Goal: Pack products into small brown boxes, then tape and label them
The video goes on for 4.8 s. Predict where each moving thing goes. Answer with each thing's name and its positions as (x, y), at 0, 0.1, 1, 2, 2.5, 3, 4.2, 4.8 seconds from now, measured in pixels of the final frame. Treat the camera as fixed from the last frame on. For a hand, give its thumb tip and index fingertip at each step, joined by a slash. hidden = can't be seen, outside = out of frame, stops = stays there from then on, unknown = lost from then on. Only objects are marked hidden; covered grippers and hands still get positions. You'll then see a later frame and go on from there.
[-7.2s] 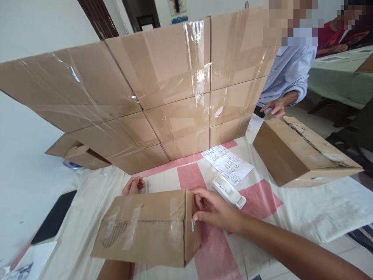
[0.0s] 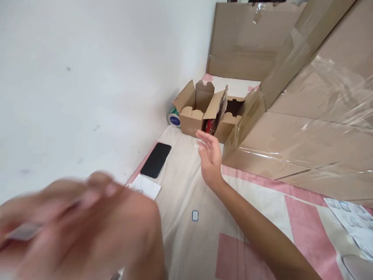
small brown box with notched flaps: (198, 110) (198, 110) (201, 112) (180, 150) outside outside outside outside
green can with blue lid: (174, 117) (174, 117) (179, 113) (128, 159) (218, 194) (310, 230) hidden outside
right hand: (201, 145)/(201, 133) (197, 133)/(202, 121) (198, 132)/(207, 125) (204, 178)/(203, 180) outside unknown

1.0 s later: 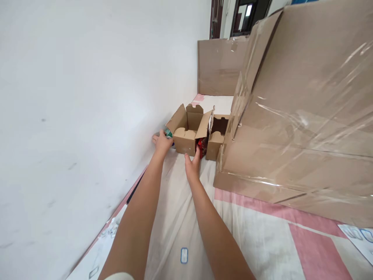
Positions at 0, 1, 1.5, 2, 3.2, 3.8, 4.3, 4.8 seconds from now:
small brown box with notched flaps: (189, 132) (150, 185) outside hidden hidden hidden hidden hidden
green can with blue lid: (168, 135) (100, 197) (198, 234) (321, 279) hidden outside outside outside
left hand: (175, 138)/(166, 133) (128, 196)/(108, 179) unknown
right hand: (186, 153)/(196, 144) (176, 217)/(178, 219) outside unknown

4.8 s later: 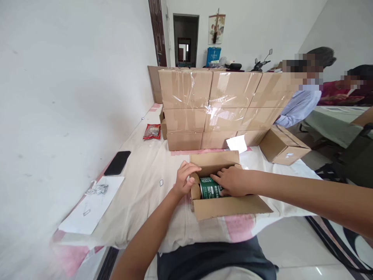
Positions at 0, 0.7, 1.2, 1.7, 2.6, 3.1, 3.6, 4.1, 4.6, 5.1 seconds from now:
green can with blue lid: (213, 188) (211, 189) (213, 189) (232, 193) (221, 191) (216, 188) hidden hidden hidden hidden
left hand: (194, 179)/(201, 172) (194, 178)/(205, 177) (200, 183)/(201, 188) (193, 186)/(197, 182) (191, 178)/(196, 178) (185, 176)/(196, 177) (188, 182)/(196, 177) (194, 184)/(197, 179) (192, 183)/(198, 183) (191, 182)/(198, 181)
right hand: (221, 193)/(211, 177) (222, 194)/(211, 178) (223, 195)/(216, 181) (257, 167)/(243, 171) (256, 183)/(242, 177) (240, 190)/(245, 171) (248, 187)/(250, 173) (247, 188)/(249, 174) (247, 187)/(247, 177) (258, 177)/(256, 177)

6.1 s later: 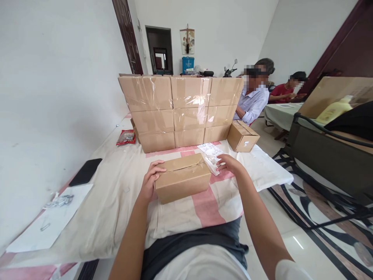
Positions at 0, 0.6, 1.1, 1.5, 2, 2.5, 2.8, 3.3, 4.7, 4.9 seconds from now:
right hand: (217, 157)/(218, 157) (214, 160)/(216, 156) (213, 160)/(216, 156) (216, 156)/(216, 158) (214, 157)/(220, 159) (216, 158)/(220, 159) (219, 162)/(224, 162) (215, 165)/(221, 163) (218, 162)/(221, 166) (217, 162)/(225, 167)

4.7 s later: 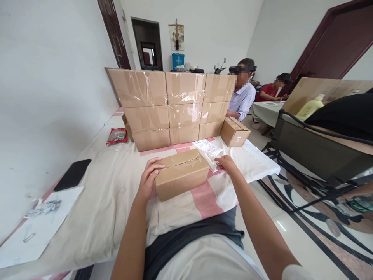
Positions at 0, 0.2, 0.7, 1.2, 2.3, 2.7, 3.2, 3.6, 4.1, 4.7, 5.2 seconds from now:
right hand: (214, 157)/(217, 160) (213, 157)/(221, 161) (215, 159)/(222, 162) (214, 162)/(221, 164) (220, 164)/(218, 162) (218, 161)/(224, 165) (215, 162)/(221, 164) (217, 161)/(220, 162) (219, 161)/(223, 162) (218, 160)/(228, 164) (217, 162)/(226, 167)

